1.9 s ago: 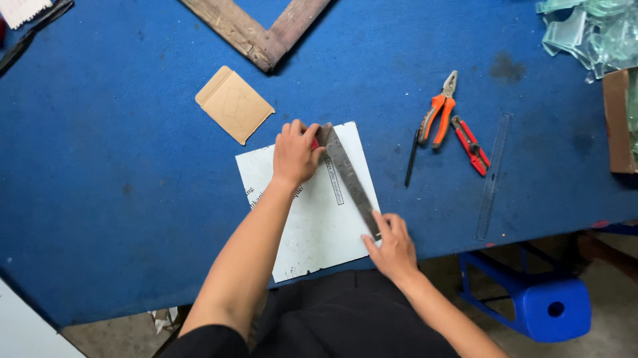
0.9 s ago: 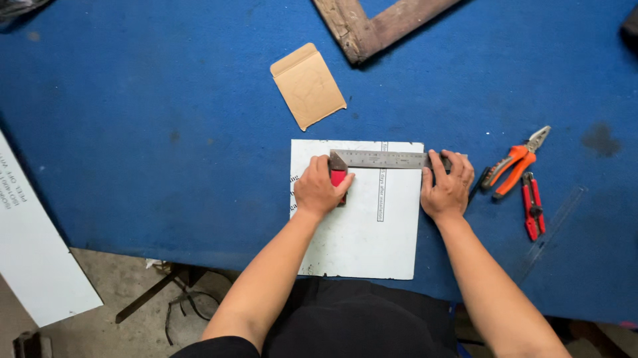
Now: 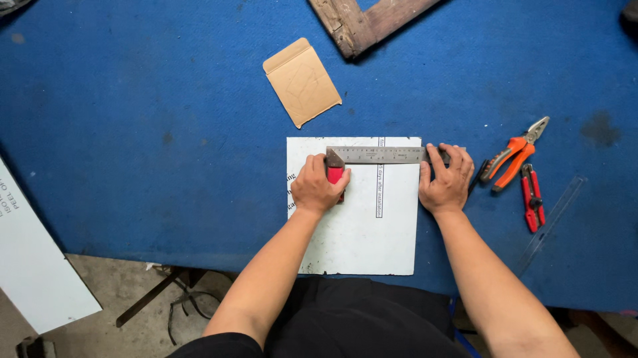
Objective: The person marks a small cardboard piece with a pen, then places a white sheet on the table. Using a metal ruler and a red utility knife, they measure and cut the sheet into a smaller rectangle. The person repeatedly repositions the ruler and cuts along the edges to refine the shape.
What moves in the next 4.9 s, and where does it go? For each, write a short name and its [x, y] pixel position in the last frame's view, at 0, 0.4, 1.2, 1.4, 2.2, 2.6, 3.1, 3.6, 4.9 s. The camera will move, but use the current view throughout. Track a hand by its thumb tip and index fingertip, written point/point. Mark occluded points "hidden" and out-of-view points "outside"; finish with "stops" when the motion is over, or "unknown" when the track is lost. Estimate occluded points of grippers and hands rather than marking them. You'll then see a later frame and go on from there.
metal try square with red handle: [379, 155] [394, 151] [434, 146] [439, 146] stops
left hand: [349, 172]/[324, 160] [362, 170]/[338, 160] [403, 163]/[378, 154] [408, 166]/[381, 150] [414, 166]/[385, 146] [415, 164]/[386, 147] [414, 164]/[386, 147] stops
right hand: [425, 160]/[429, 146] [436, 158]/[438, 143] [436, 152]/[441, 136] [432, 155]/[437, 139] stops

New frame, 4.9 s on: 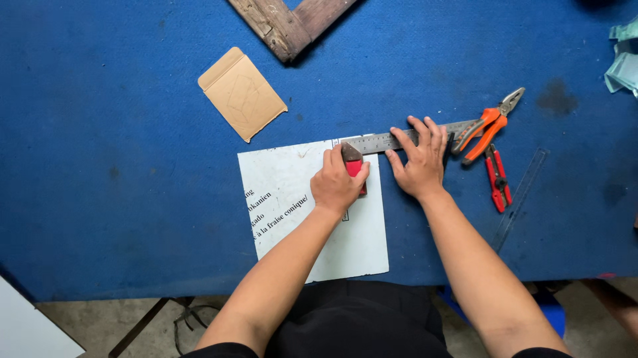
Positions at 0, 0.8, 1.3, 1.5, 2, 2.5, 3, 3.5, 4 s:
white sheet with printed text: [314, 212] [314, 212] [314, 212] [314, 212] [314, 212] [315, 217] [332, 223] [327, 229] [327, 229]
metal try square with red handle: [395, 140] [377, 132] [350, 172] [353, 178] [349, 182] [342, 191] [321, 205] [326, 203] [323, 198]
black pen: [446, 157] [446, 157] [356, 259] [356, 258] [392, 226] [423, 199] [450, 176] [462, 181] [462, 181]
left hand: [366, 163]/[339, 147] [333, 145]/[314, 125] [325, 165]/[327, 134] [328, 161]/[335, 135] [320, 160]/[324, 133] [311, 166]/[290, 152] [281, 220]/[260, 218] [284, 207]/[262, 209] [284, 204]/[261, 195]
right hand: [388, 150]/[392, 131] [364, 142]/[376, 120] [353, 194]/[363, 172] [356, 209]/[367, 186] [372, 242]/[373, 230] [376, 279]/[371, 281] [435, 172]/[444, 169] [391, 193]/[398, 168] [369, 212]/[376, 183]

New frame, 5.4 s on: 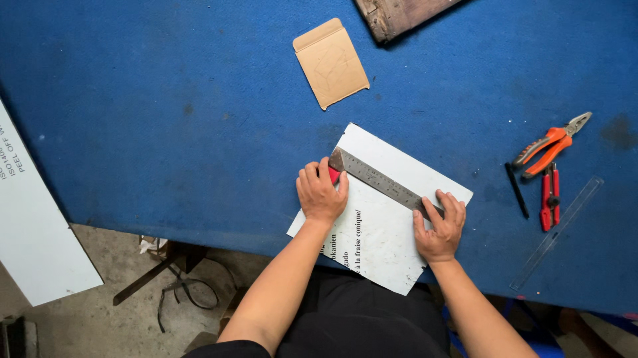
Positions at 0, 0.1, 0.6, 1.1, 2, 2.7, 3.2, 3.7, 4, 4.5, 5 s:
black pen: [516, 190] [516, 190] [516, 190] [516, 190] [517, 183] [413, 175] [411, 184] [410, 183] [410, 183] [491, 177] [512, 193]
left hand: [343, 173]/[326, 160] [343, 173]/[326, 160] [344, 173]/[326, 161] [351, 168]/[327, 161] [371, 178]/[323, 139] stops
right hand: [415, 211]/[423, 201] [416, 211]/[423, 200] [416, 210]/[424, 200] [416, 209]/[423, 200] [517, 194]/[526, 185] [390, 170]/[389, 166] [387, 173]/[386, 169] [387, 172]/[386, 170] [387, 172]/[386, 171] [470, 186]/[482, 196] [418, 212]/[422, 198]

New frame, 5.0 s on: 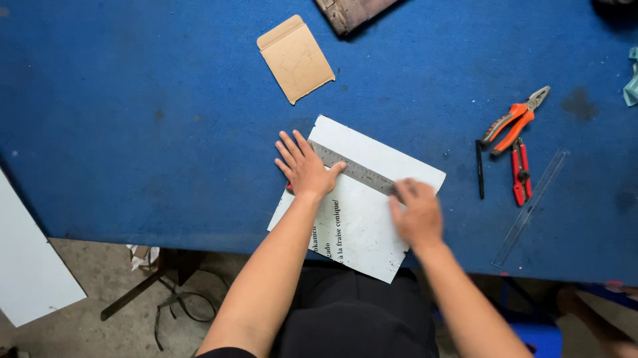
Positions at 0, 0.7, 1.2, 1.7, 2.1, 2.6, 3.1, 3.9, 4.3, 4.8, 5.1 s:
metal try square with red handle: [357, 171] [356, 170] [380, 162] [398, 123] [387, 116] stops
left hand: [344, 167]/[295, 133] [332, 167]/[302, 143] [338, 199]/[319, 183] [364, 180]/[357, 168] [360, 182]/[356, 168] [360, 181]/[355, 164] [360, 182]/[355, 164] [361, 182]/[356, 166] [360, 182]/[361, 166] stops
right hand: [393, 198]/[395, 183] [389, 195]/[386, 188] [354, 230]/[373, 203] [379, 188]/[378, 163] [373, 175]/[370, 158] [374, 175]/[368, 158] [376, 174]/[367, 160] [377, 177]/[368, 162] stops

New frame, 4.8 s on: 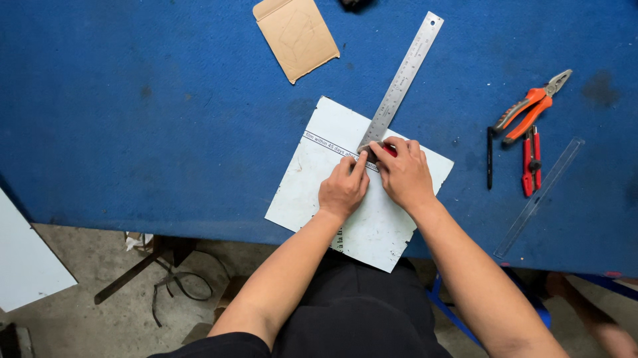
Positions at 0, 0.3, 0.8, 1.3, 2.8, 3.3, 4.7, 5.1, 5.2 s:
black pen: [489, 158] [489, 158] [493, 151] [496, 144] [368, 138] [360, 138] [422, 119] [493, 145] [480, 152]
left hand: [361, 169]/[365, 153] [362, 169]/[365, 153] [362, 170]/[365, 154] [361, 171]/[365, 154] [367, 169]/[361, 161] [366, 169]/[359, 170] [361, 170]/[364, 154] stops
right hand: [380, 166]/[373, 147] [380, 166]/[373, 147] [456, 145]/[461, 136] [483, 143]/[486, 146] [356, 142]/[361, 143] [352, 141]/[358, 143] [394, 125]/[394, 133] [475, 149]/[502, 146] [422, 160]/[435, 143]

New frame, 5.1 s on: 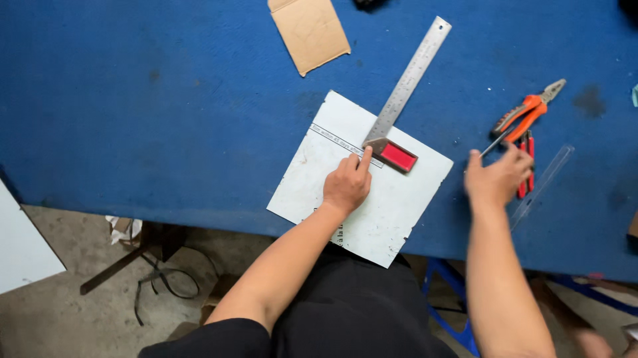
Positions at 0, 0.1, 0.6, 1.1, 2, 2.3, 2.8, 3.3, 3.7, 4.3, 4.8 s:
white sheet with printed text: [360, 180] [360, 180] [360, 180] [360, 180] [360, 180] [360, 180] [361, 181] [352, 195] [346, 191] [366, 177] [372, 176]
metal try square with red handle: [401, 92] [401, 92] [380, 130] [356, 177] [387, 128] [400, 114] [391, 119] [373, 179] [397, 156] [383, 137] [344, 190]
black pen: [492, 145] [481, 151] stops
left hand: [363, 169]/[368, 149] [362, 171]/[370, 147] [325, 161]/[328, 154] [311, 134]/[302, 136] [307, 94]/[309, 94] [319, 85]/[319, 71] [326, 115]/[331, 80] [332, 149]/[326, 112] [313, 126]/[311, 130] [305, 119]/[311, 120] [345, 180]/[341, 183]
right hand: [474, 150]/[499, 148] [424, 158]/[438, 141] [382, 199]/[387, 174] [404, 218]/[391, 209] [425, 163]/[428, 158] [434, 150]/[440, 145] [416, 164]/[422, 162] [373, 230]/[377, 225] [417, 212]/[418, 204] [425, 189]/[422, 179] [361, 163]/[353, 150]

